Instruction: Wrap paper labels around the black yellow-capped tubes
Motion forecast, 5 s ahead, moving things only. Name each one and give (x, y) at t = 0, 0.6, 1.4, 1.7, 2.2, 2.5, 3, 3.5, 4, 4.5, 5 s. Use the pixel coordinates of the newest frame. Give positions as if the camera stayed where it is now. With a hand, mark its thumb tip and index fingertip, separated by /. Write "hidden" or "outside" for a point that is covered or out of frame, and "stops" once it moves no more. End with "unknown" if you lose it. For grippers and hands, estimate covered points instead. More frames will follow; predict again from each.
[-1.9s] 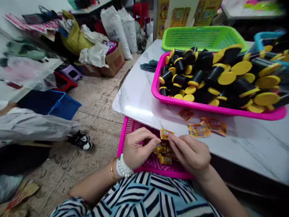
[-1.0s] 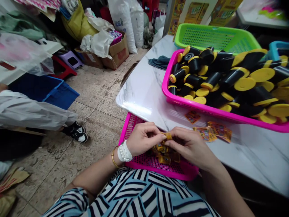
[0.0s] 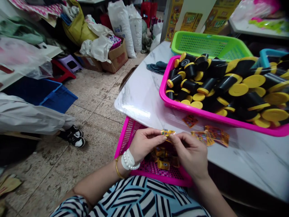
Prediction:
yellow printed label sleeve: (168, 133) (168, 127) (174, 118) (177, 122) (179, 123) (172, 131) (176, 135) (177, 136) (179, 140) (166, 149) hidden
black yellow-capped tube: hidden hidden (194, 122) (193, 124) (190, 127) (176, 132) (179, 136) (179, 137) (180, 142) (167, 150) hidden
left hand: (168, 139)/(166, 136) (167, 123)/(165, 126) (174, 119)/(171, 120) (176, 122)/(170, 121) (174, 124)/(167, 115) (179, 138)/(176, 127) (188, 147)/(184, 133) (183, 144)/(184, 136) (182, 138)/(178, 142) (173, 146)/(167, 148) (162, 147)/(162, 140)
right hand: (171, 137)/(170, 144) (218, 105)/(225, 95) (194, 126)/(199, 117) (192, 127)/(199, 121) (184, 133)/(196, 122) (182, 139)/(184, 125) (184, 144)/(188, 133) (179, 145)/(183, 136) (184, 146)/(186, 140) (198, 145)/(194, 138) (232, 101)/(244, 84)

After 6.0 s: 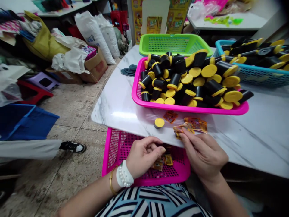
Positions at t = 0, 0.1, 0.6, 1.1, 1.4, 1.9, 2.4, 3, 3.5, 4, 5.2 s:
yellow printed label sleeve: (182, 131) (177, 133) (159, 145) (159, 162) (157, 155) (151, 152) (145, 147) (144, 143) (149, 141) (148, 143) (147, 146)
black yellow-capped tube: (159, 124) (159, 124) (159, 124) (159, 124) (159, 124) (159, 124) (159, 124) (164, 130) (162, 140) (157, 146) (151, 147)
left hand: (166, 149)/(164, 146) (166, 147)/(164, 145) (158, 145)/(156, 148) (156, 159)/(155, 163) (147, 146)/(144, 154) (140, 150)/(141, 150) (144, 152)/(143, 148) (141, 144)/(143, 144) (146, 141)/(147, 142) (148, 149)/(148, 134) (152, 147)/(152, 142)
right hand: (184, 136)/(183, 128) (181, 133)/(181, 129) (167, 152)/(163, 147) (173, 150)/(167, 141) (160, 149)/(161, 158) (155, 147)/(156, 155) (148, 150)/(149, 156) (163, 132)/(165, 122) (160, 144)/(163, 134) (156, 154)/(160, 141) (155, 154)/(157, 145)

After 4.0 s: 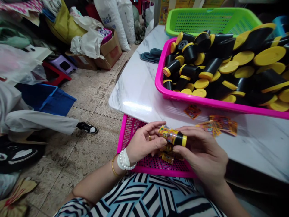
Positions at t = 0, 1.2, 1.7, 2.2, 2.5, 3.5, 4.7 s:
yellow printed label sleeve: (168, 135) (166, 137) (172, 143) (166, 145) (167, 152) hidden hidden
black yellow-capped tube: (177, 139) (169, 139) (174, 144) (167, 146) (168, 154) hidden hidden
left hand: (168, 141)/(166, 125) (172, 139)/(171, 135) (183, 154)/(184, 144) (174, 154)/(172, 144) (167, 138)/(168, 143) (176, 123)/(172, 123) (173, 138)/(171, 137)
right hand: (175, 147)/(184, 135) (173, 147)/(178, 138) (180, 146)/(180, 138) (174, 147)/(169, 147) (173, 157)/(171, 149) (195, 114)/(196, 115) (177, 141)/(175, 146)

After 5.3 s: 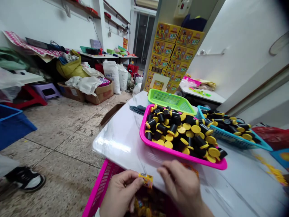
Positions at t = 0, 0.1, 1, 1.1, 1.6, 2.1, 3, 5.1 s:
yellow printed label sleeve: (146, 180) (148, 187) (150, 175) (151, 176) (152, 175) (151, 186) (151, 185) hidden
black yellow-capped tube: hidden hidden (167, 180) (166, 181) (162, 180) (156, 188) (154, 185) hidden
left hand: (146, 177)/(145, 186) (147, 179)/(148, 186) (150, 172)/(147, 174) (152, 172)/(148, 175) (150, 169)/(149, 175) (157, 189)/(157, 182) (158, 187)/(155, 181) unknown
right hand: (160, 170)/(160, 169) (166, 149)/(171, 143) (169, 185)/(168, 166) (168, 184)/(166, 166) (161, 187)/(163, 173) (159, 195)/(158, 178) (162, 195)/(162, 174) unknown

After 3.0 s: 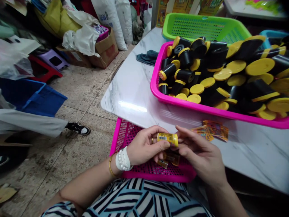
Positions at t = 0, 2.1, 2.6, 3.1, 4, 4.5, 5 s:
yellow printed label sleeve: hidden (196, 136) (196, 136) (196, 136) (169, 140) (171, 136) (163, 133)

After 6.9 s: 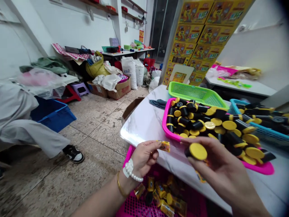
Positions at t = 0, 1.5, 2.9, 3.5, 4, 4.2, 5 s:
yellow printed label sleeve: (165, 146) (226, 96) (230, 98) (253, 122) (161, 182) hidden hidden
black yellow-capped tube: (196, 152) (245, 95) (237, 97) (259, 122) (159, 181) hidden hidden
yellow printed label sleeve: hidden hidden hidden (212, 168) (212, 168) (212, 168) (191, 155)
left hand: (164, 143)/(164, 146) (230, 89)/(224, 95) (262, 94)/(247, 96) outside/(257, 123) (171, 196)/(164, 184) (160, 183)/(158, 168) (185, 156)/(183, 162)
right hand: (191, 153)/(193, 140) (240, 97)/(249, 94) (239, 102)/(240, 101) (268, 125)/(271, 120) (209, 201)/(206, 183) (210, 176)/(207, 171) (199, 166)/(198, 157)

